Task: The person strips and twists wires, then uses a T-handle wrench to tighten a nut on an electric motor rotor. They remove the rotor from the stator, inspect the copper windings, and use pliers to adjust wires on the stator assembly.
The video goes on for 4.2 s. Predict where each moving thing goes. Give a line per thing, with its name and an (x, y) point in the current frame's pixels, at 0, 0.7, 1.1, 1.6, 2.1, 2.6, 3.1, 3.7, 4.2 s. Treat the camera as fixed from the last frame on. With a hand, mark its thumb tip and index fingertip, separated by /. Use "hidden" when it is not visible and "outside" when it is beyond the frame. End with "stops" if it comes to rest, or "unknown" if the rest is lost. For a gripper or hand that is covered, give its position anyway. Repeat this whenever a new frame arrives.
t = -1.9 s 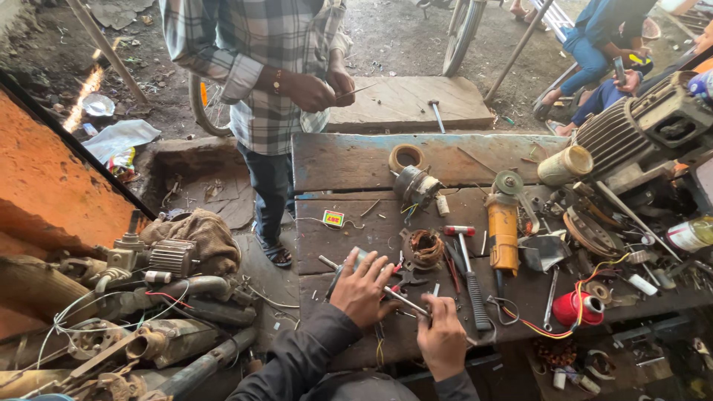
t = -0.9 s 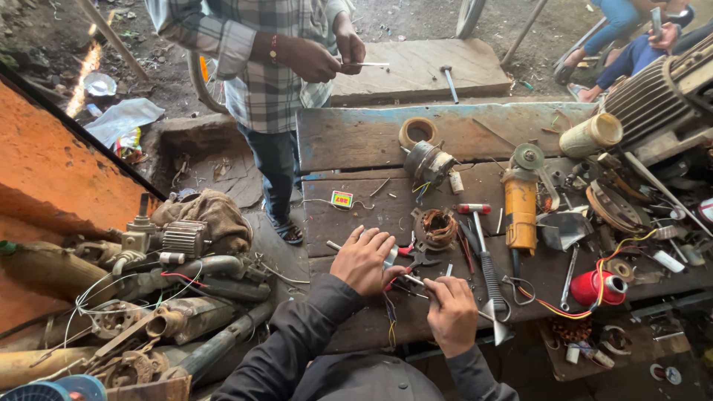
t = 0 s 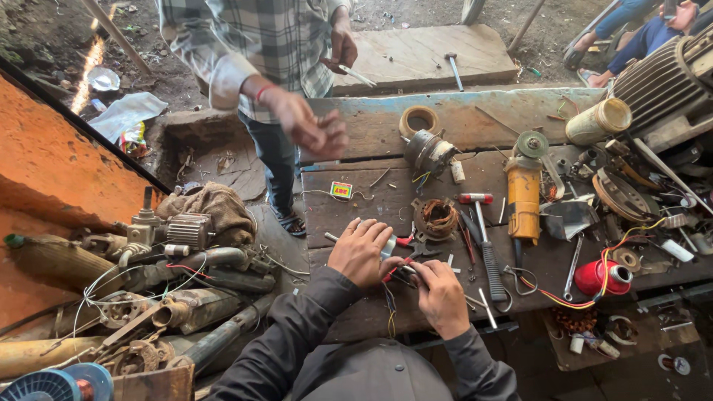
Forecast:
T-handle socket wrench: (448, 290) (435, 321) (434, 320) (434, 318) (450, 293) (457, 292) (455, 289) (508, 285) (501, 247)
rotor with blue end cover: (352, 244) (346, 290) (345, 289) (345, 288) (366, 249) (365, 250) (368, 248) (363, 244) (360, 244)
blue slotted motor end cover: (385, 247) (368, 293) (369, 293) (369, 291) (388, 259) (388, 259) (390, 258) (390, 254) (386, 252)
left hand: (402, 262)/(388, 228) (409, 270)/(372, 265) (409, 271)/(375, 263) (410, 270)/(377, 262) (381, 252)/(376, 222) (386, 249)/(373, 214) (388, 249)/(378, 217) (391, 281)/(403, 265) (388, 276)/(398, 260)
right hand: (414, 278)/(413, 262) (408, 322)/(398, 297) (407, 320)/(398, 296) (409, 318)/(399, 295) (425, 285)/(423, 269) (438, 284)/(435, 273) (433, 283)/(435, 275) (488, 270)/(489, 264) (482, 235)/(484, 229)

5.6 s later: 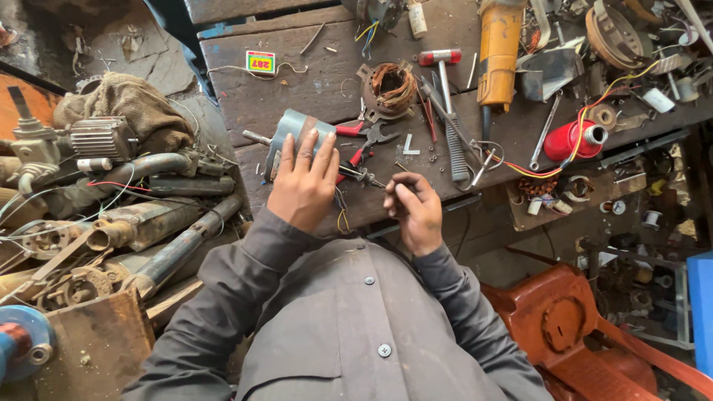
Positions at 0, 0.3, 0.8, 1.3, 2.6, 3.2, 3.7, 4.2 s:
rotor with blue end cover: (284, 143) (287, 140) (291, 132) (292, 130) (285, 148) stops
copper-wound stator: (302, 147) (304, 143) (309, 130) (312, 128) hidden hidden hidden hidden
blue slotted motor end cover: (321, 151) (323, 148) (326, 137) (328, 134) (323, 153) stops
long motor bolt with nuts: (364, 177) (364, 177) (362, 177) (363, 178) (367, 182) (367, 182) (367, 182) (377, 187)
left hand: (327, 176)/(332, 148) (326, 175)/(331, 150) (330, 173)/(327, 158) (329, 171)/(327, 161) (334, 144)/(324, 121) stops
right hand: (399, 189)/(394, 181) (383, 197)/(374, 193) (388, 198)/(378, 194) (392, 199)/(383, 194) (341, 222)/(332, 208) (338, 224)/(344, 216) (424, 184)/(430, 177) (390, 198)/(387, 186)

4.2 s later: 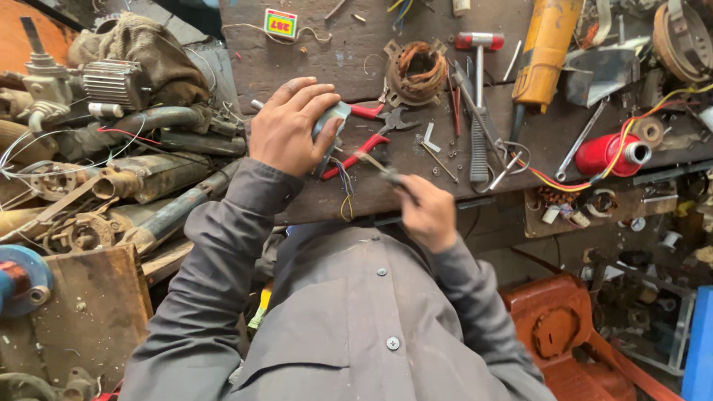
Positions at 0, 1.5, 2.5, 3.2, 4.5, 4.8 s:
red-headed mallet: (479, 107) (479, 107) (427, 121) (353, 217) (304, 221) (324, 209)
rotor with blue end cover: (292, 120) (291, 126) (288, 122) (280, 127) (277, 132) (273, 127)
copper-wound stator: hidden (306, 133) (305, 127) (299, 131) (295, 136) (292, 134)
blue slotted motor end cover: (331, 131) (322, 141) (322, 133) (317, 136) (312, 140) (310, 139)
left hand: (338, 120)/(335, 94) (252, 119)/(244, 106) (272, 133)/(247, 97) (256, 138)/(236, 110) (224, 104)/(224, 113) (204, 107)/(206, 110)
right hand: (397, 187)/(396, 174) (390, 141)/(405, 127) (404, 181)/(425, 141) (324, 252)/(357, 219) (298, 256)/(327, 217) (322, 245)/(355, 209)

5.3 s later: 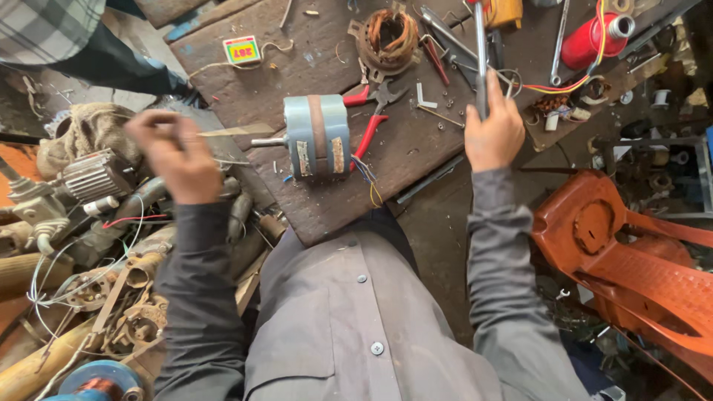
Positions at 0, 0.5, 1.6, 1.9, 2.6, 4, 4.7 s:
red-headed mallet: (481, 61) (484, 41) stops
rotor with blue end cover: (297, 138) (297, 138) (297, 138) (297, 138) (316, 108) (391, 120) (516, 42)
copper-wound stator: (319, 136) (319, 136) (319, 136) (319, 136) (334, 114) (365, 160) (382, 142)
blue slotted motor end cover: (338, 134) (338, 134) (338, 134) (338, 134) (353, 118) (374, 174) (387, 157)
white capacitor with yellow wires: hidden hidden (400, 204) (411, 195) (477, 0) stops
thin flat metal blade: (228, 131) (433, 157) (372, 146) (367, 146) (464, 105) hidden hidden
left hand: (187, 119)/(176, 118) (402, 179)/(391, 169) (376, 168)/(386, 147) (373, 167)/(382, 148) (345, 145)/(305, 141) (408, 176)/(330, 132) (407, 175)/(346, 123)
right hand: (468, 109)/(493, 70) (441, 151)/(427, 146) (410, 177)/(408, 185) (424, 179)/(423, 183) (473, 64)/(475, 43) (401, 167)/(393, 104) (564, 40)/(515, 27)

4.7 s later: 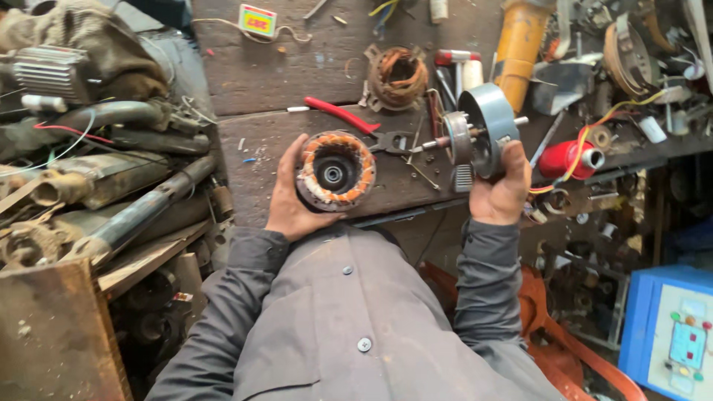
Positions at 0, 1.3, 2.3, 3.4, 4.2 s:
rotor with blue end cover: (481, 133) (475, 21) (467, 30) stops
copper-wound stator: (335, 170) (336, 170) (338, 172) (343, 181) (345, 188)
left hand: (343, 213)/(299, 139) (343, 217)/(297, 144) (346, 217)/(304, 146) (341, 217)/(317, 151) (355, 233)/(318, 174)
right hand: (520, 150)/(487, 118) (470, 5)/(494, 3) (343, 186)/(340, 176) (345, 188)/(347, 183) (398, 197)/(397, 187)

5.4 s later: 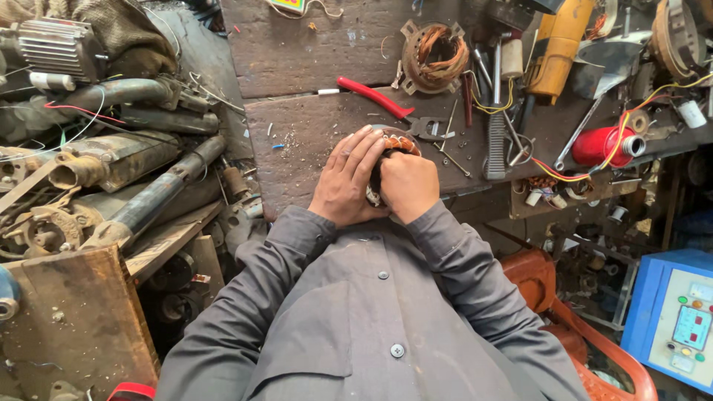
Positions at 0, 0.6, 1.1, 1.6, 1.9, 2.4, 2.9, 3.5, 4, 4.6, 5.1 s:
copper-wound stator: (388, 165) (388, 168) (391, 172) (401, 190) (381, 212) (367, 221) (318, 182) (298, 175) (289, 189) (326, 220) (309, 244)
blue slotted motor end cover: hidden (384, 160) (384, 164) (432, 191) (415, 209) (439, 217) (487, 202) (409, 167) (420, 156) stops
left hand: (394, 203)/(382, 140) (395, 203)/(380, 140) (387, 202)/(388, 189) (422, 238)/(404, 198) (408, 262)/(399, 220) (384, 271)/(386, 226) (270, 204)/(297, 165) (224, 185)/(271, 169) (220, 190)/(258, 200) (250, 194)/(298, 227) (253, 207)/(303, 216)
right hand: (386, 172)/(386, 174) (392, 181)/(397, 175) (433, 185)/(442, 181) (430, 257)/(454, 159) (415, 284)/(429, 157) (420, 276)/(447, 173) (525, 248)/(523, 163) (378, 195)/(399, 151) (387, 189)/(415, 140) (394, 181)/(347, 178) (363, 227)/(343, 205)

